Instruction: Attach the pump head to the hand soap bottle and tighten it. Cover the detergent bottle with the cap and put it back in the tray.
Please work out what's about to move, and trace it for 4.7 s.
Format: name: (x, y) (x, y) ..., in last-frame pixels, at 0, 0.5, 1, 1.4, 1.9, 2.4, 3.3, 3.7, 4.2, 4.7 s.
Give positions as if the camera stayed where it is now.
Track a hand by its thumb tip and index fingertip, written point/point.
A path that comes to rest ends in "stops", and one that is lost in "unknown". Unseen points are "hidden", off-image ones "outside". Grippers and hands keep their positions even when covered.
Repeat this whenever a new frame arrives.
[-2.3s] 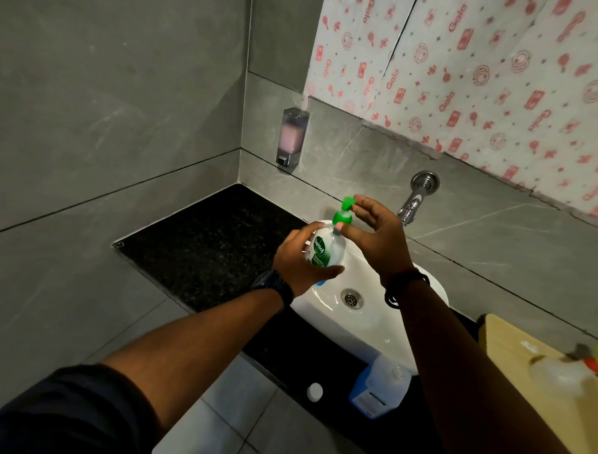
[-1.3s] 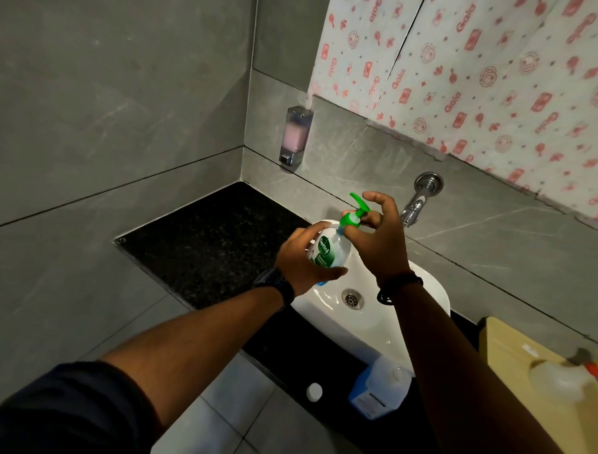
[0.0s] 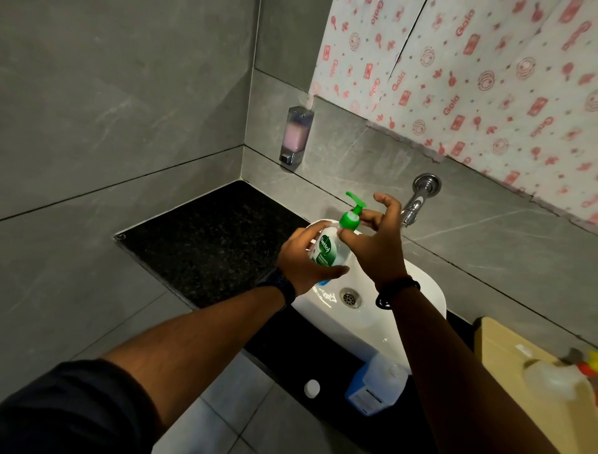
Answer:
clear hand soap bottle with green label: (330, 249) (330, 251) (329, 250) (327, 251) (325, 248) (268, 269) (241, 297) stops
green pump head: (353, 212) (357, 216) (353, 215) (350, 215) (346, 211) (276, 241) (242, 280) (244, 275) stops
left hand: (346, 270)/(331, 223) (347, 271)/(333, 224) (346, 270)/(330, 224) (345, 272)/(329, 226) (346, 267)/(329, 224) (284, 281)/(266, 249) (257, 306)/(234, 278) (254, 313)/(233, 321) (326, 403)/(324, 368) (322, 396)/(322, 375)
right hand: (340, 228)/(370, 197) (336, 224)/(375, 200) (340, 226)/(372, 197) (334, 224)/(358, 189) (327, 224)/(360, 211) (290, 277)/(304, 270) (253, 328)/(268, 309) (267, 319)/(278, 309) (402, 355)/(413, 348) (366, 393)/(392, 365)

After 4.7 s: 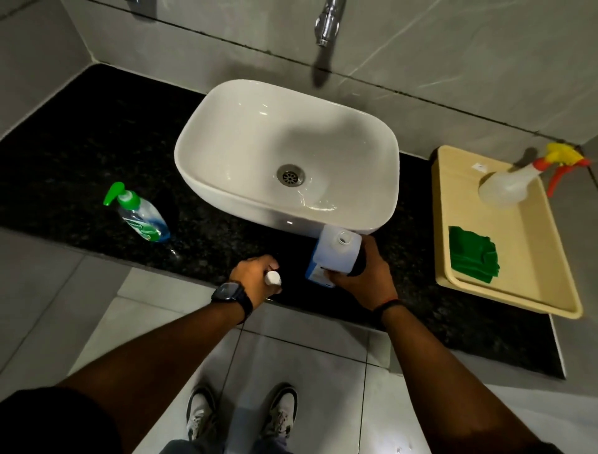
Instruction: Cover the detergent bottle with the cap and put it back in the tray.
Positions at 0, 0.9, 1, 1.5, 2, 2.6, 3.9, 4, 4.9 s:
small white bottle cap: (272, 279) (344, 140) (349, 137) (352, 132) (351, 126) (348, 126) (384, 79) (415, 66) (530, 144)
blue detergent bottle: (334, 256) (332, 202) (336, 199) (337, 195) (334, 194) (335, 193) (355, 150) (376, 142) (483, 178)
left hand: (281, 289)/(276, 269) (354, 161)/(355, 126) (351, 155)/(362, 118) (361, 146)/(365, 112) (379, 146)/(381, 92) (365, 136)/(366, 103) (341, 164)/(330, 73) (348, 183)/(347, 108) (459, 182)/(456, 157)
right hand: (323, 272)/(345, 234) (323, 208)/(353, 167) (327, 204)/(357, 163) (328, 201)/(359, 158) (327, 198)/(357, 156) (325, 196)/(357, 156) (346, 155)/(384, 101) (367, 146)/(405, 90) (490, 160)/(519, 155)

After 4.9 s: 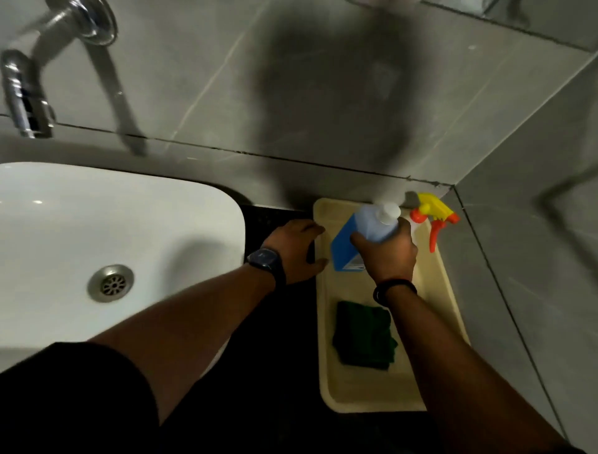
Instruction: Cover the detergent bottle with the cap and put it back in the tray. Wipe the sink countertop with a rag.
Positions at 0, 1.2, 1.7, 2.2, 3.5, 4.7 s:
small white bottle cap: (390, 212) (369, 188) stops
blue detergent bottle: (362, 239) (354, 211) stops
green rag: (364, 334) (351, 328) (349, 319) (215, 433) outside outside
left hand: (326, 260)/(322, 224) (332, 261)/(331, 252) (320, 340)/(327, 322) outside outside outside
right hand: (352, 232)/(386, 219) (339, 324)/(357, 297) (336, 328)/(356, 302) (206, 449)/(233, 399) outside outside

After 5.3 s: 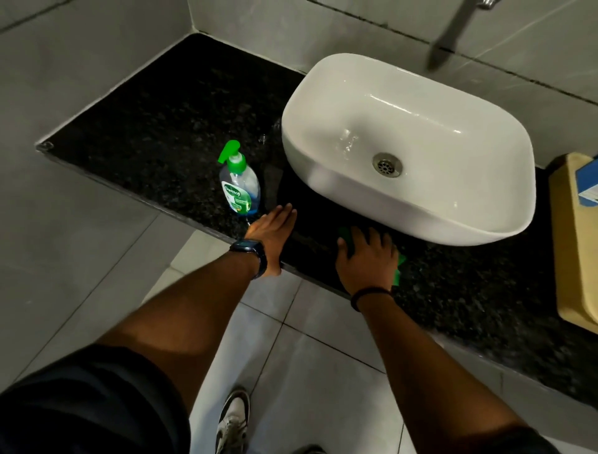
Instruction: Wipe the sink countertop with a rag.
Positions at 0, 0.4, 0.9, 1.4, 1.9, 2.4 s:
green rag: (371, 256) (346, 262) (418, 276) (381, 267) (345, 254) (469, 268)
left hand: (280, 270)/(294, 207) (306, 273)/(295, 207) (309, 252)/(296, 205) (309, 251)/(296, 206) (307, 253)/(295, 207) (352, 262)/(358, 224)
right hand: (343, 245)/(355, 232) (337, 269)/(336, 250) (389, 259)/(404, 249) (371, 269)/(377, 252) (324, 258)/(334, 238) (458, 271)/(473, 250)

